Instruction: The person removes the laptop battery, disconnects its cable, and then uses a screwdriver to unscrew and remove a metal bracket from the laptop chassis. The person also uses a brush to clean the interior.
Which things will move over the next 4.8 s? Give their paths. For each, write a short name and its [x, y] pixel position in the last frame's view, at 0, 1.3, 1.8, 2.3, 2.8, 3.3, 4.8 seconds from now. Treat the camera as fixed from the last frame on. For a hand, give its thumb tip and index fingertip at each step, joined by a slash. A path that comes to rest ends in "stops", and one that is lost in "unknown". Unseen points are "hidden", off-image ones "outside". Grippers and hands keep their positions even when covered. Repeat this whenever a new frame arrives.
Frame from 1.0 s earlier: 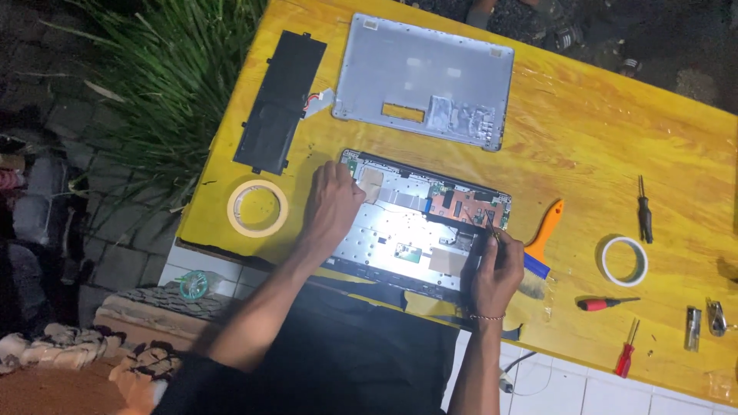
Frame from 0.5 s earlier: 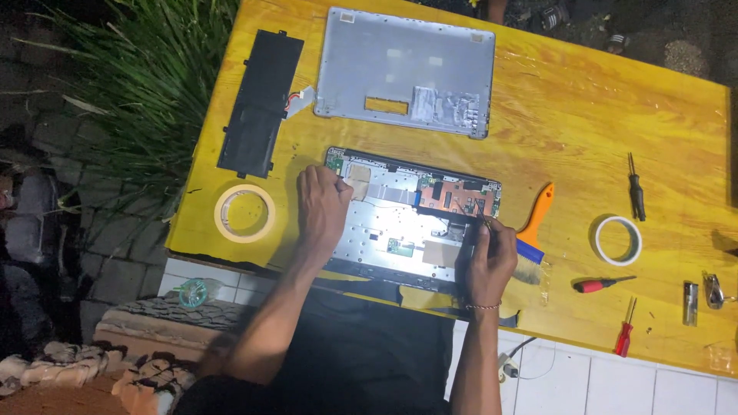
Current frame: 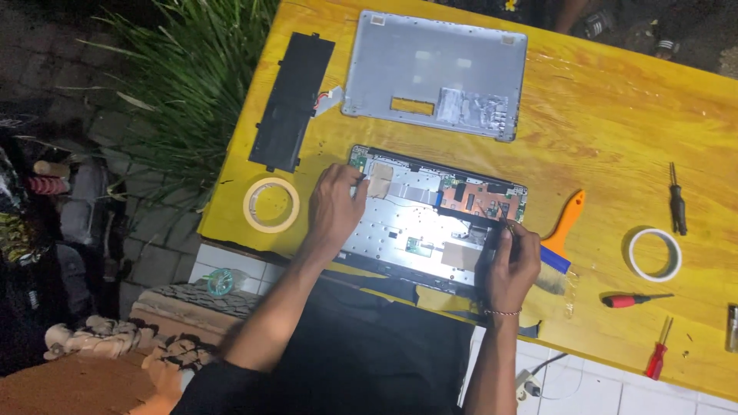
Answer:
left hand: [362, 182]/[359, 182] [353, 177]/[356, 176] [357, 179]/[354, 177] [356, 181]/[355, 178] [356, 180]/[355, 178] [356, 179]/[355, 179] [354, 179]/[350, 171]

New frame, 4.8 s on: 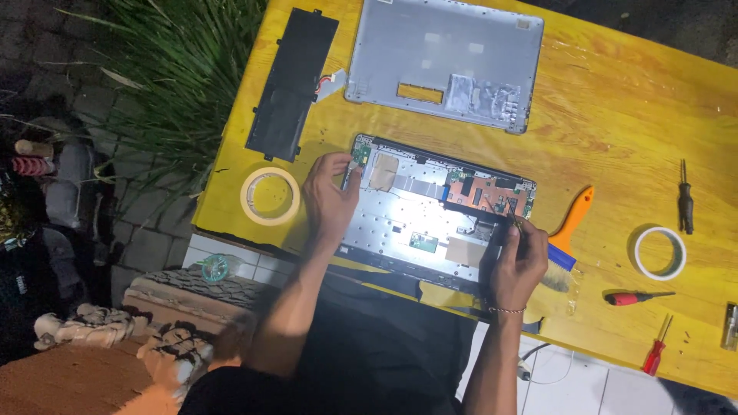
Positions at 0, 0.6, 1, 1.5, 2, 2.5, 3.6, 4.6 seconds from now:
thin metal hand tool: [514, 218] [513, 216] [515, 216] [515, 217] [513, 217] [515, 218] [380, 164] [386, 166]
right hand: [516, 229]/[515, 219] [517, 228]/[516, 218] [517, 228]/[515, 217] [518, 229]/[515, 218] [517, 230]/[515, 220] [517, 229]/[515, 219] [389, 168]/[387, 163] [393, 170]/[390, 171]

